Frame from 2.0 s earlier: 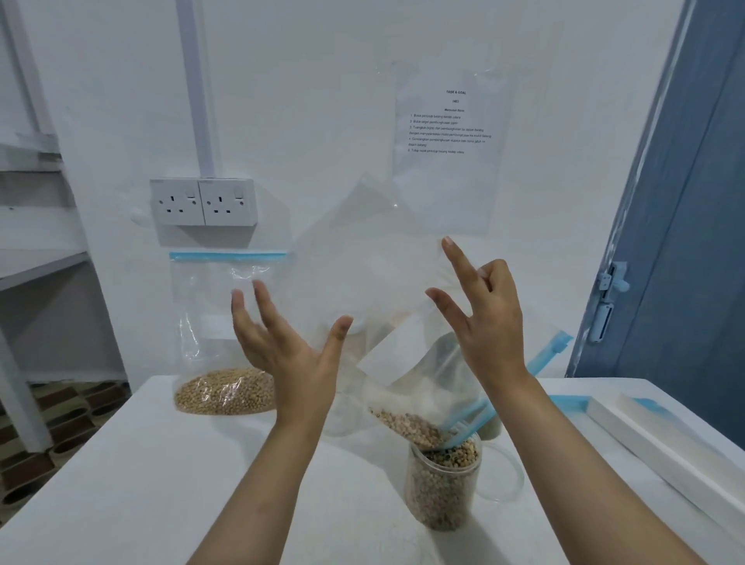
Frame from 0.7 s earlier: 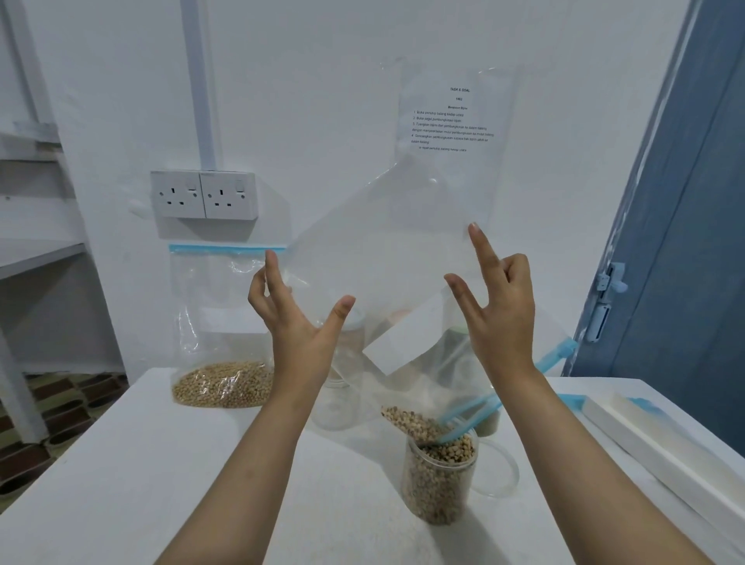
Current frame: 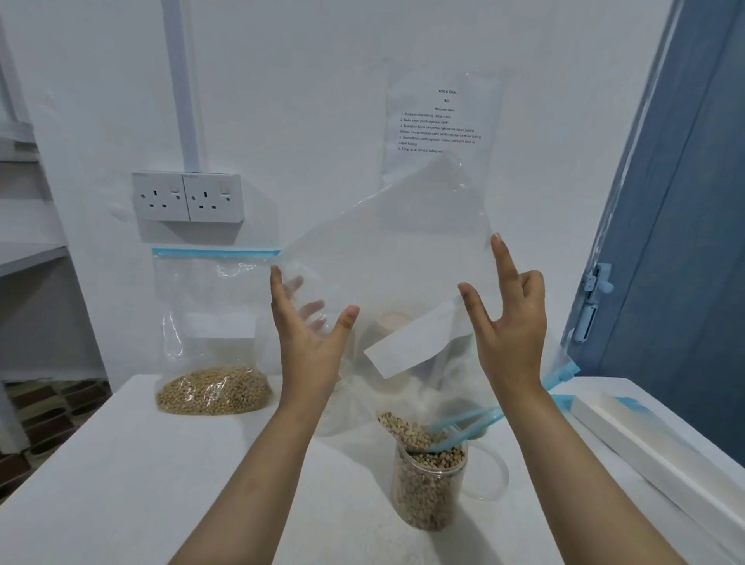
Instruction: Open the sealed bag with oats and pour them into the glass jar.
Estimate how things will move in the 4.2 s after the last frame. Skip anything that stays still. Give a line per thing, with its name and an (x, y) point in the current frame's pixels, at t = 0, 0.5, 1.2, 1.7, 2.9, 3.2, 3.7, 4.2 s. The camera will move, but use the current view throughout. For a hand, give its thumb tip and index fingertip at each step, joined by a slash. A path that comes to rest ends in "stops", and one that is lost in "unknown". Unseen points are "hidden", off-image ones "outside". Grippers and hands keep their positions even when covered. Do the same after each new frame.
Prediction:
clear zip bag for pale speckled grains: (407, 303) (417, 300) (430, 295) (443, 297) (481, 311) (485, 313) (492, 307) (491, 313)
left hand: (355, 309)/(276, 264) (367, 296)/(293, 251) (380, 287)/(311, 234) (389, 279)/(325, 225) (425, 284)/(369, 225) (430, 278)/(375, 220) (434, 273)/(380, 212) (441, 281)/(372, 220)
right hand: (468, 283)/(510, 236) (483, 280)/(527, 235) (496, 278)/(538, 236) (506, 281)/(548, 240) (512, 316)/(578, 266) (515, 313)/(584, 264) (520, 308)/(591, 259) (520, 315)/(595, 266)

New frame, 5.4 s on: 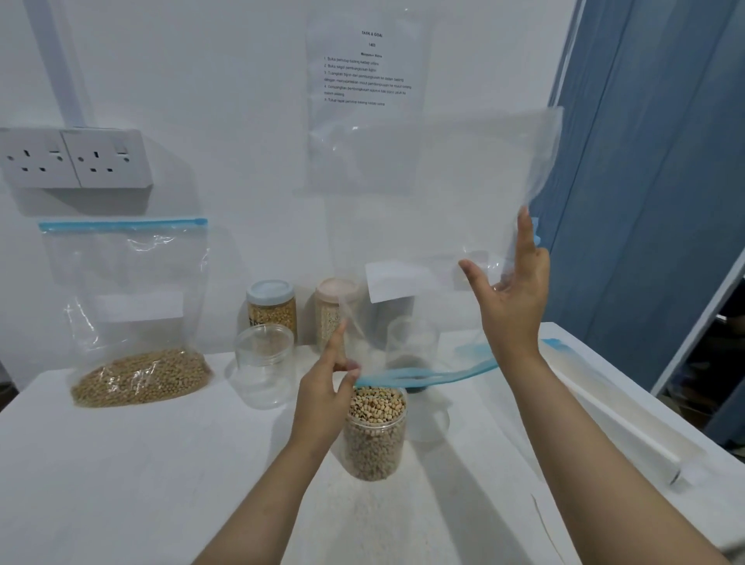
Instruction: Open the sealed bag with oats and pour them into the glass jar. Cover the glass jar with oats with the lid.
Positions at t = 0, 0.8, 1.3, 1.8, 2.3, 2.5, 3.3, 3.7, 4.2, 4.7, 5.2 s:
clear zip bag for pale speckled grains: (431, 250) (545, 341) (565, 323) (548, 408) (555, 411) (551, 408) (553, 422) (558, 417) stops
long white cardboard box: (613, 410) (613, 410) (613, 410) (593, 407) (588, 375) (597, 349) (582, 330) (565, 388) (558, 390) (564, 391) (564, 391)
left hand: (356, 369)/(343, 317) (497, 320)/(467, 303) (533, 333)/(480, 295) (505, 362)/(476, 330) (500, 364)/(473, 332) (498, 363)/(473, 334) (521, 380)/(483, 360) (544, 378)/(503, 360) (535, 404)/(500, 383) (486, 381)/(464, 352) (393, 409)/(341, 384)
right hand: (466, 255)/(531, 206) (604, 366)/(605, 326) (617, 302)/(635, 270) (580, 392)/(584, 361) (594, 375)/(596, 332) (600, 356)/(613, 312) (593, 323)/(598, 280) (570, 383)/(581, 347) (565, 386)/(575, 353) (514, 389)/(501, 360) (411, 441)/(411, 408)

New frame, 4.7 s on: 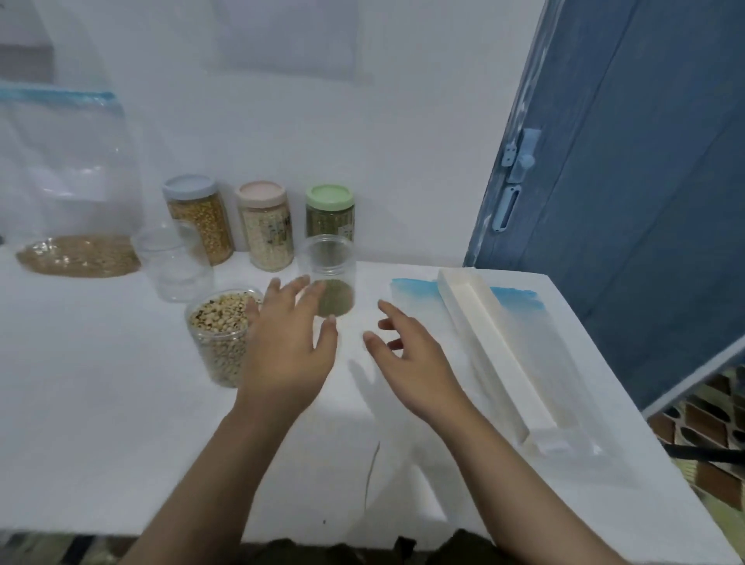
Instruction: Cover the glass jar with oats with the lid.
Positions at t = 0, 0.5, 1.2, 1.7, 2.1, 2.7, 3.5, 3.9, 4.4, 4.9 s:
clear jar of pale speckled grains: (223, 338) (251, 338) (243, 337) (247, 338) (240, 338) (240, 338) (241, 338) (240, 338) (235, 338) (236, 312)
clear round lid: (309, 343) (305, 341) (213, 305) (223, 308) (218, 306) (222, 307) (230, 309) (229, 310) (229, 309) (233, 284)
left hand: (326, 310)/(319, 274) (222, 320)/(192, 286) (162, 284)/(196, 273) (185, 299)/(205, 280) (192, 311)/(203, 282) (192, 307)/(212, 288) (183, 308)/(199, 295) (179, 300)/(197, 292) (195, 302)/(206, 279) (214, 278)/(213, 262)
right hand: (368, 328)/(379, 295) (286, 361)/(305, 330) (202, 328)/(232, 275) (207, 314)/(276, 274) (196, 314)/(276, 272) (208, 305)/(269, 281) (266, 294)/(270, 298) (260, 298)/(261, 298) (241, 300)/(258, 291) (252, 276)/(259, 263)

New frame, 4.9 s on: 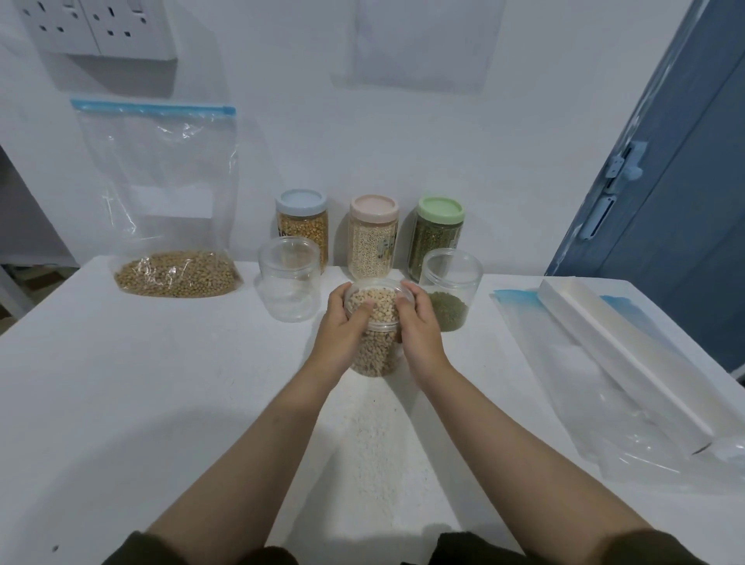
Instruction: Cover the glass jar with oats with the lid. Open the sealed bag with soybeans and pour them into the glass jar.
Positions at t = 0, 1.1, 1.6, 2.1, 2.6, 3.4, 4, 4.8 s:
clear jar of pale speckled grains: (376, 331) (375, 284) stops
clear round lid: (377, 303) (376, 267) stops
empty clear jar: (290, 280) (291, 276) (292, 324) (352, 373) (370, 377) (372, 377) (371, 380) (369, 382)
clear round lid: (289, 254) (287, 249) (287, 298) (352, 350) (374, 348) stops
left hand: (367, 299)/(353, 281) (281, 252)/(258, 235) (279, 306)/(250, 282) (346, 361)/(325, 333) (348, 360)/(342, 334) (350, 362)/(343, 327) stops
right hand: (399, 294)/(400, 281) (299, 252)/(303, 237) (292, 307)/(316, 283) (372, 358)/(381, 321) (385, 359)/(410, 325) (411, 355)/(411, 328) (393, 367)/(406, 324) (398, 365)/(410, 326)

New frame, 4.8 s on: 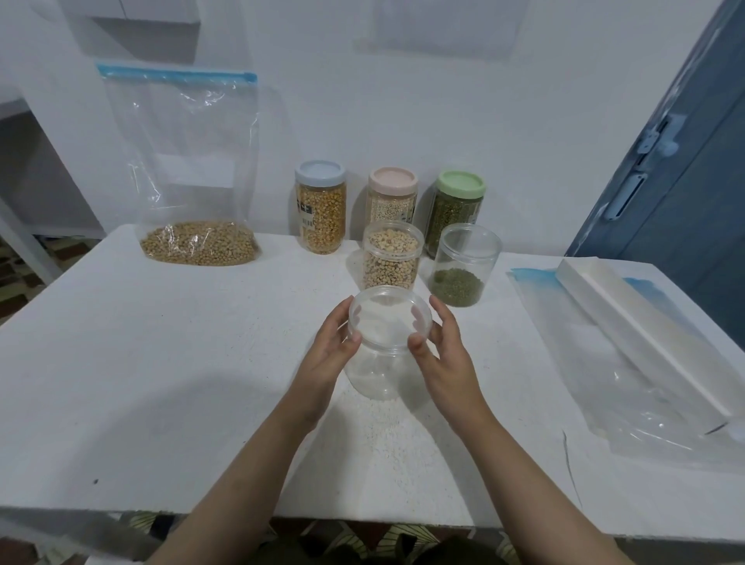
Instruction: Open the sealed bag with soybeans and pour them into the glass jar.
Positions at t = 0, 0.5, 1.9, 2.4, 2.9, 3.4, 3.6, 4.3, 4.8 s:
empty clear jar: (384, 346) (382, 352) (375, 328) stops
clear round lid: (389, 317) (386, 319) hidden hidden hidden (426, 343) stops
clear zip bag of soybeans: (189, 170) (189, 170) (189, 170) (179, 165) (193, 174) (182, 209) (200, 263) (210, 327) (165, 327)
left hand: (366, 328)/(363, 295) (388, 353)/(358, 294) (286, 244)/(251, 217) (144, 189)/(110, 172) (166, 189)/(123, 152) (137, 230)/(66, 174) (148, 284)/(72, 225) (168, 289)/(155, 243) (272, 161)/(278, 138)
right hand: (413, 331)/(426, 296) (391, 341)/(411, 288) (397, 247)/(405, 228) (202, 188)/(235, 162) (210, 187)/(246, 147) (227, 226)/(263, 155) (251, 286)/(297, 210) (276, 216)/(296, 157) (317, 178)/(297, 132)

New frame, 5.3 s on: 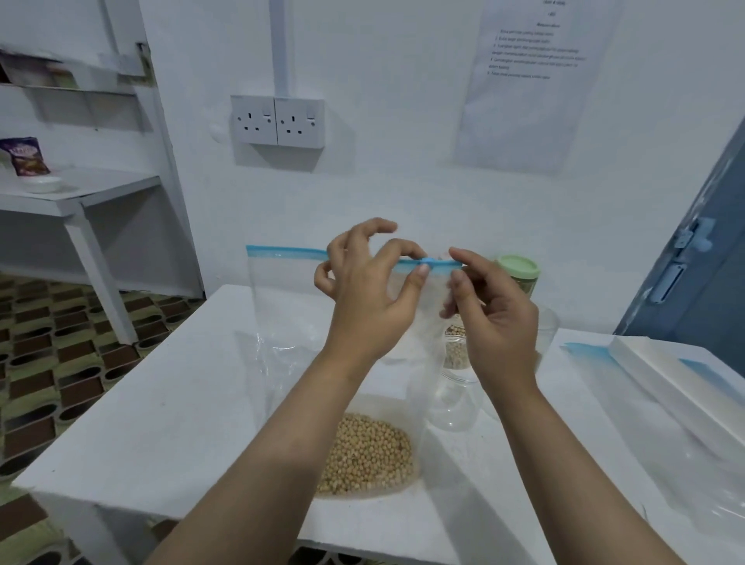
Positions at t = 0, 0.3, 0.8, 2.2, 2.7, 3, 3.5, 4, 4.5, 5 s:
clear zip bag of soybeans: (349, 373) (359, 377) (363, 380) (369, 376) (334, 347) (337, 348) (348, 358) (341, 350) (354, 346) (359, 357)
left hand: (425, 265)/(425, 259) (340, 262)/(342, 259) (293, 257)/(295, 255) (327, 344)/(303, 298) (300, 316)/(259, 270) (294, 356)/(252, 315) (314, 346)/(272, 287) (298, 349)/(247, 295) (302, 342)/(255, 285) (298, 346)/(244, 311)
right hand: (459, 274)/(455, 251) (473, 280)/(471, 259) (494, 290)/(490, 272) (396, 285)/(399, 244) (379, 289)/(386, 238) (379, 299)/(388, 249) (409, 323)/(429, 270) (395, 329)/(412, 275) (420, 327)/(456, 268) (428, 340)/(463, 287)

